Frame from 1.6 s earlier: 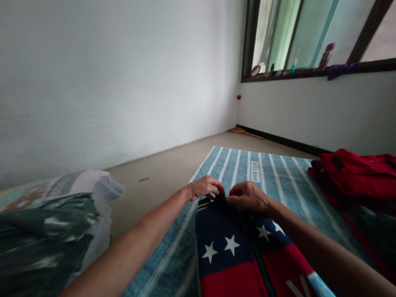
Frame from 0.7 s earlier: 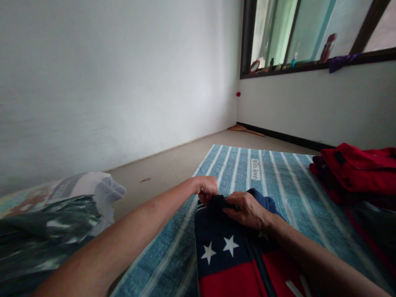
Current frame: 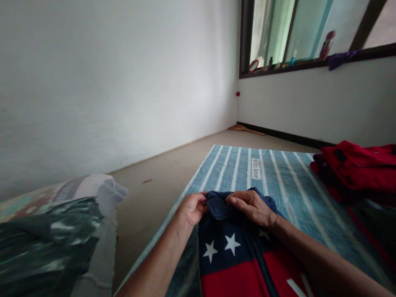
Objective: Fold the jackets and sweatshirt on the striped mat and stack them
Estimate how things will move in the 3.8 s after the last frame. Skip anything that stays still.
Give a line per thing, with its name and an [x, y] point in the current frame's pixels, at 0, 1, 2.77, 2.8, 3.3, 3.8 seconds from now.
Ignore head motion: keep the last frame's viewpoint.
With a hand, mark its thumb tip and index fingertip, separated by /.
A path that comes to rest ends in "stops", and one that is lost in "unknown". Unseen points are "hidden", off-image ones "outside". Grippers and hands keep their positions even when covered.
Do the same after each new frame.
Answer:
left hand: [207, 201]/[205, 193] [212, 203]/[211, 198] [212, 199]/[216, 205] [213, 198]/[216, 205] [213, 193]/[217, 198] [229, 207]/[232, 201]
right hand: [230, 199]/[227, 208] [234, 195]/[227, 196] [234, 220]/[239, 218] [234, 220]/[240, 218] [229, 216]/[236, 214] [251, 200]/[250, 203]

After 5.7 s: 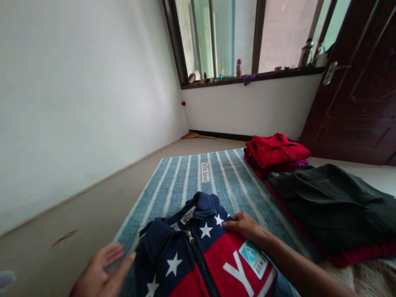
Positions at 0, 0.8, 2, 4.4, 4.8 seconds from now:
navy and red star-print zip sweatshirt: [203, 260] [204, 254] [202, 259] [280, 206] [358, 198]
left hand: [140, 237]/[132, 235] [219, 193]/[213, 200] [219, 198]/[213, 199] [228, 193]/[227, 189] [310, 175]/[309, 177]
right hand: [223, 226]/[226, 231] [223, 225]/[229, 234] [223, 224]/[227, 234] [301, 163]/[289, 166] [374, 169]/[370, 173]

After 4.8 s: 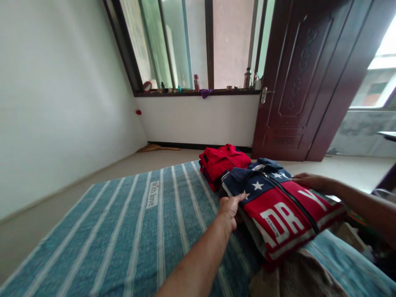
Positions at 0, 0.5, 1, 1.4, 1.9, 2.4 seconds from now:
navy and red star-print zip sweatshirt: [282, 205] [284, 199] [278, 204] [271, 204] [262, 206] [262, 206]
left hand: [246, 190]/[246, 192] [248, 193]/[246, 192] [247, 195]/[245, 198] [249, 231]/[242, 225] outside outside
right hand: [289, 177]/[288, 180] [288, 171]/[288, 178] [274, 169]/[276, 162] [259, 192]/[261, 176] [246, 202]/[248, 186] outside

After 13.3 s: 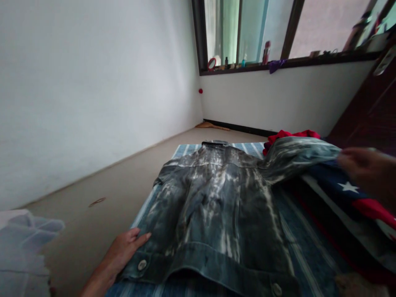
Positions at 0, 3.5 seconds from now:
gray-green tie-dye denim jacket: [213, 210] [221, 231]
left hand: [153, 232]/[143, 240] outside
right hand: [336, 161]/[337, 162] [210, 169]/[208, 160]

